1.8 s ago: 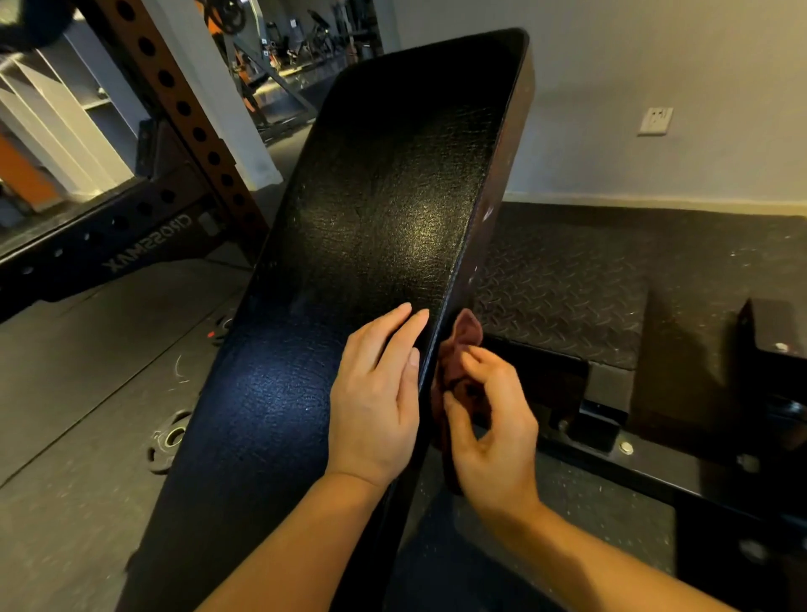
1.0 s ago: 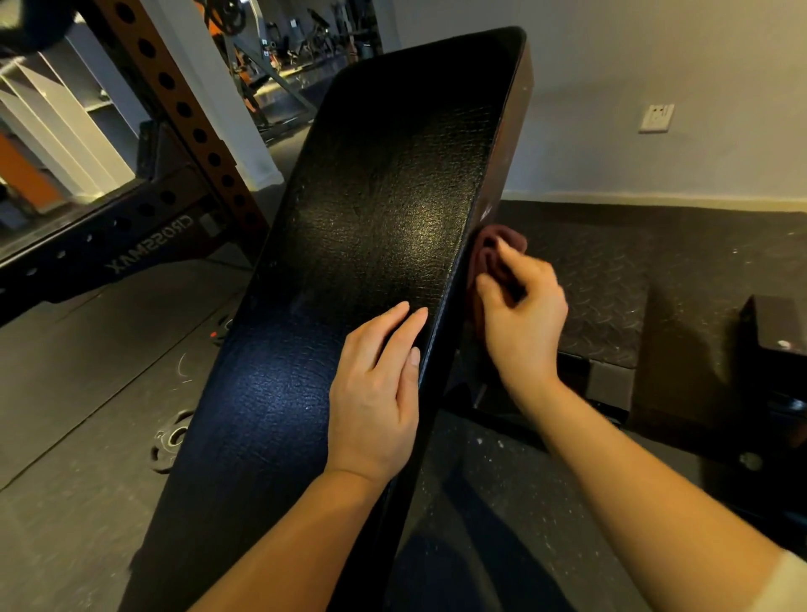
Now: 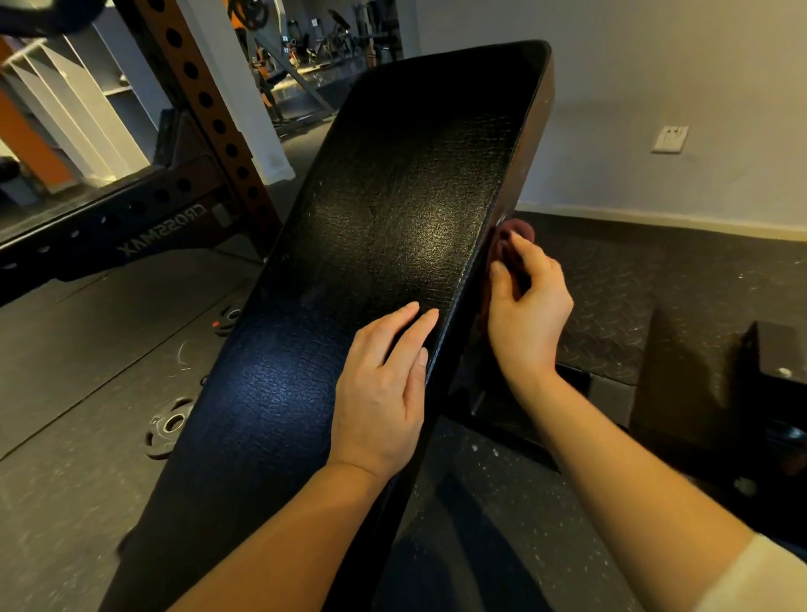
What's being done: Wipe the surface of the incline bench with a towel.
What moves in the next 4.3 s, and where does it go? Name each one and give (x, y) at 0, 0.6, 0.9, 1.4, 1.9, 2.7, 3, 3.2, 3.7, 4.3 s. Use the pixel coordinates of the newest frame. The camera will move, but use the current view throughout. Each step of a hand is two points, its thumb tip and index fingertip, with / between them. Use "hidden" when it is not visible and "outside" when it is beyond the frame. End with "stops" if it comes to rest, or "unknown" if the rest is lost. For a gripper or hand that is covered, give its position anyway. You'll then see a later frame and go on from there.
maroon towel: (507, 252) (482, 318) (515, 261) (515, 215) (519, 198) (517, 222) (506, 254) (518, 218) (517, 222) (524, 196)
left hand: (415, 347)/(425, 311) (414, 348)/(423, 308) (415, 348)/(424, 310) (428, 337)/(435, 299) (483, 237)/(486, 196) (482, 231)/(480, 195) (481, 231)/(479, 194) (481, 232)/(480, 197) (481, 232)/(478, 196) (497, 228)/(491, 167)
right hand: (498, 266)/(512, 233) (472, 333)/(482, 292) (513, 260)/(524, 226) (505, 224)/(517, 181) (522, 187)/(531, 166) (509, 213)/(518, 196) (491, 249)/(502, 230) (517, 204)/(525, 190) (511, 213)/(520, 198) (511, 216)/(522, 178)

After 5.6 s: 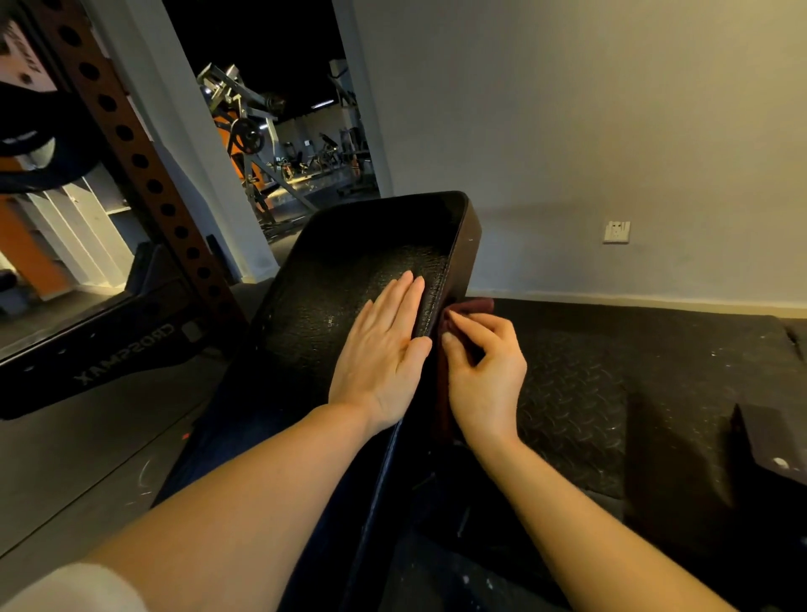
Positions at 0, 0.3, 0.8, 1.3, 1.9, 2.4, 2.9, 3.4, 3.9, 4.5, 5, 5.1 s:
maroon towel: (456, 328) (454, 329) (457, 318) (495, 252) (481, 242) (475, 267) (479, 222) (430, 408) (398, 581) outside outside outside
left hand: (421, 329)/(419, 270) (410, 366)/(409, 297) (404, 378)/(404, 305) (437, 332)/(411, 270) (446, 288)/(429, 232) (446, 286)/(429, 232) (433, 309)/(417, 257) (390, 463)/(375, 384) outside outside outside outside
right hand: (448, 335)/(454, 308) (447, 334)/(456, 307) (452, 318)/(458, 296) (491, 240)/(502, 220) (473, 242)/(475, 226) (468, 267)/(472, 246) (474, 236)/(478, 207) (415, 434)/(425, 392) (392, 590)/(402, 526) outside outside outside

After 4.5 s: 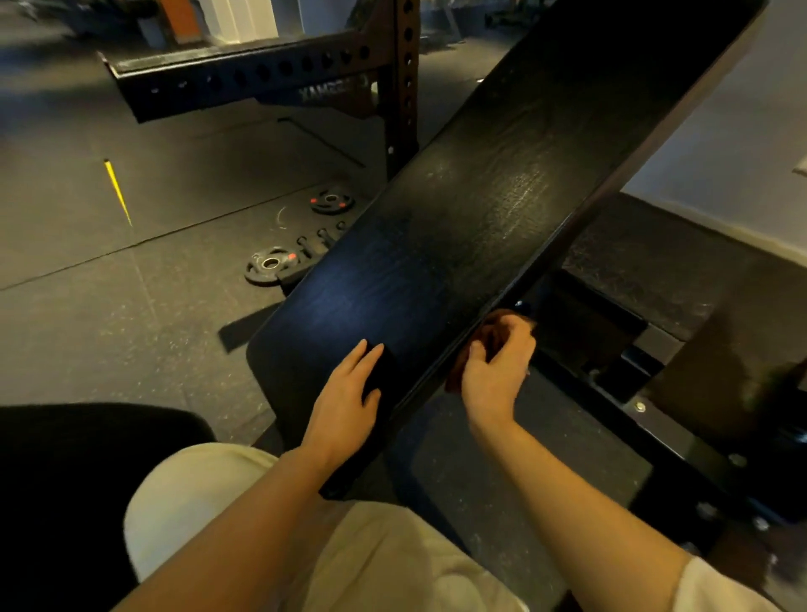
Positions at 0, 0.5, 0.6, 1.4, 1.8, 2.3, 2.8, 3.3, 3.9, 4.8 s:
maroon towel: (479, 346) (383, 454) (379, 472) outside outside outside outside hidden hidden outside
left hand: (377, 389)/(376, 338) (342, 437)/(348, 378) (333, 439)/(341, 394) outside outside outside outside unknown
right hand: (476, 348)/(494, 320) (387, 444)/(399, 417) (379, 458)/(389, 432) outside outside outside outside unknown

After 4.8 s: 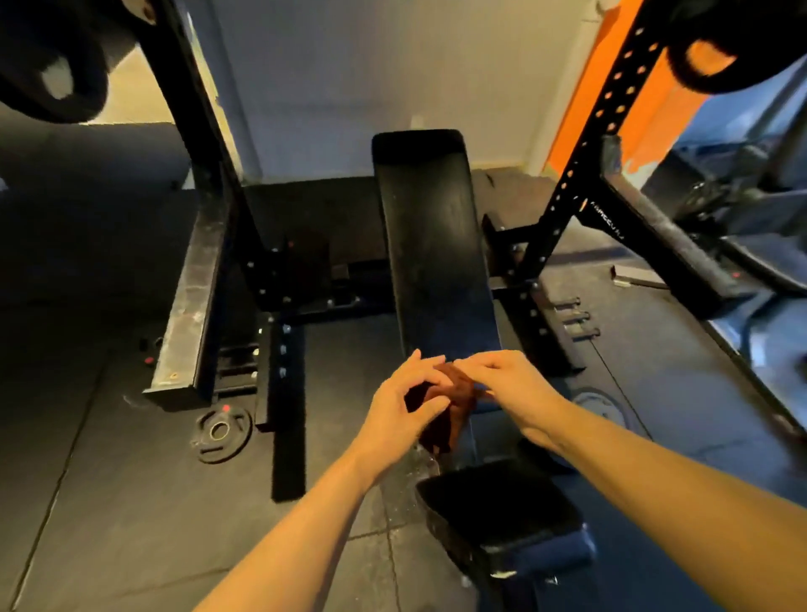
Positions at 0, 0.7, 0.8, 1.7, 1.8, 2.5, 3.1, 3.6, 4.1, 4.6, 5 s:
maroon towel: (446, 404) (454, 460) (428, 497) (466, 577) (464, 576) (445, 577) (437, 569) (457, 574) (460, 564) (462, 556) (464, 546)
left hand: (446, 402)/(454, 391) (460, 445)/(474, 409) (435, 485)/(453, 466) (471, 564)/(477, 554) (467, 559)/(472, 552) (454, 559)/(453, 556) (446, 561)/(448, 560) (450, 556)/(458, 557) (449, 552)/(463, 562) (461, 573)/(466, 564) (466, 563)/(477, 552)
right hand: (451, 362)/(445, 381) (464, 457)/(480, 445) (443, 501)/(455, 495) (497, 572)/(515, 547) (499, 571)/(516, 548) (503, 567)/(515, 551) (501, 567)/(521, 549) stops

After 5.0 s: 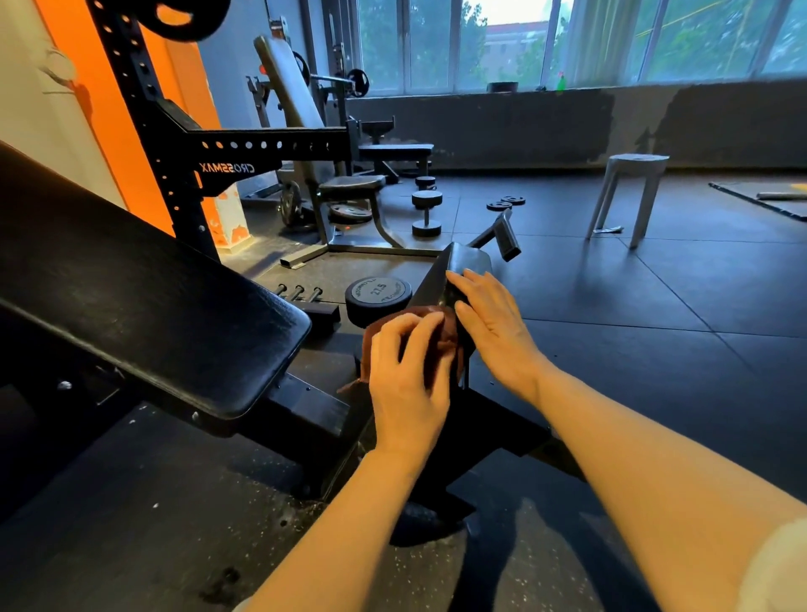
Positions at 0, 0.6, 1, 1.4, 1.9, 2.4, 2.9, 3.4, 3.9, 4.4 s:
maroon towel: (419, 336) (431, 339) (428, 392) (439, 350) (417, 369) (380, 462) (381, 440) (401, 411) (383, 431) (361, 465)
left hand: (441, 347)/(432, 313) (444, 356)/(439, 326) (438, 394)/(431, 365) (444, 363)/(435, 333) (420, 381)/(414, 354) (387, 471)/(384, 447) (392, 458)/(390, 434) (415, 424)/(409, 399) (393, 446)/(389, 421) (369, 488)/(364, 461)
right hand: (458, 300)/(449, 270) (459, 305)/(450, 271) (457, 304)/(450, 271) (458, 304)/(449, 274) (446, 317)/(449, 273) (450, 323)/(450, 274) (428, 374)/(398, 336) (452, 376)/(404, 333) (436, 422)/(401, 343) (426, 441)/(379, 383)

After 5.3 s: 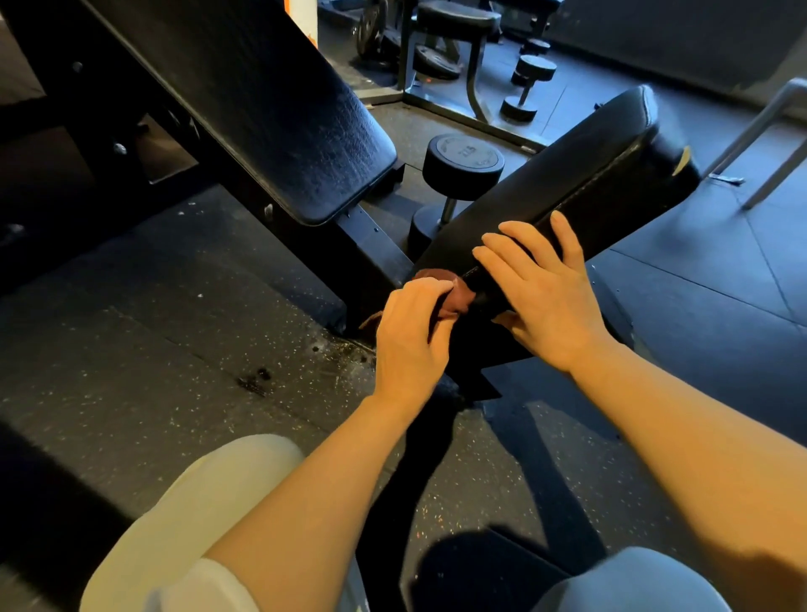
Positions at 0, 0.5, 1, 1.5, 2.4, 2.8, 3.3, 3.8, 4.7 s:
maroon towel: (444, 294) (439, 311) (427, 322) (427, 332) (460, 318) (452, 317) (496, 293) (489, 304) (470, 326)
left hand: (445, 313)/(448, 285) (452, 325)/(451, 305) (447, 345)/(449, 315) (441, 363)/(450, 337) (464, 340)/(474, 312) (459, 338)/(469, 314) (493, 318)/(496, 288) (490, 326)/(493, 299) (481, 332)/(473, 314)
right hand: (509, 315)/(490, 243) (509, 310)/(488, 245) (505, 306)/(485, 246) (506, 306)/(487, 244) (503, 308)/(486, 247) (502, 311)/(481, 248) (553, 241)/(526, 210) (554, 250)/(521, 210) (551, 267)/(524, 213)

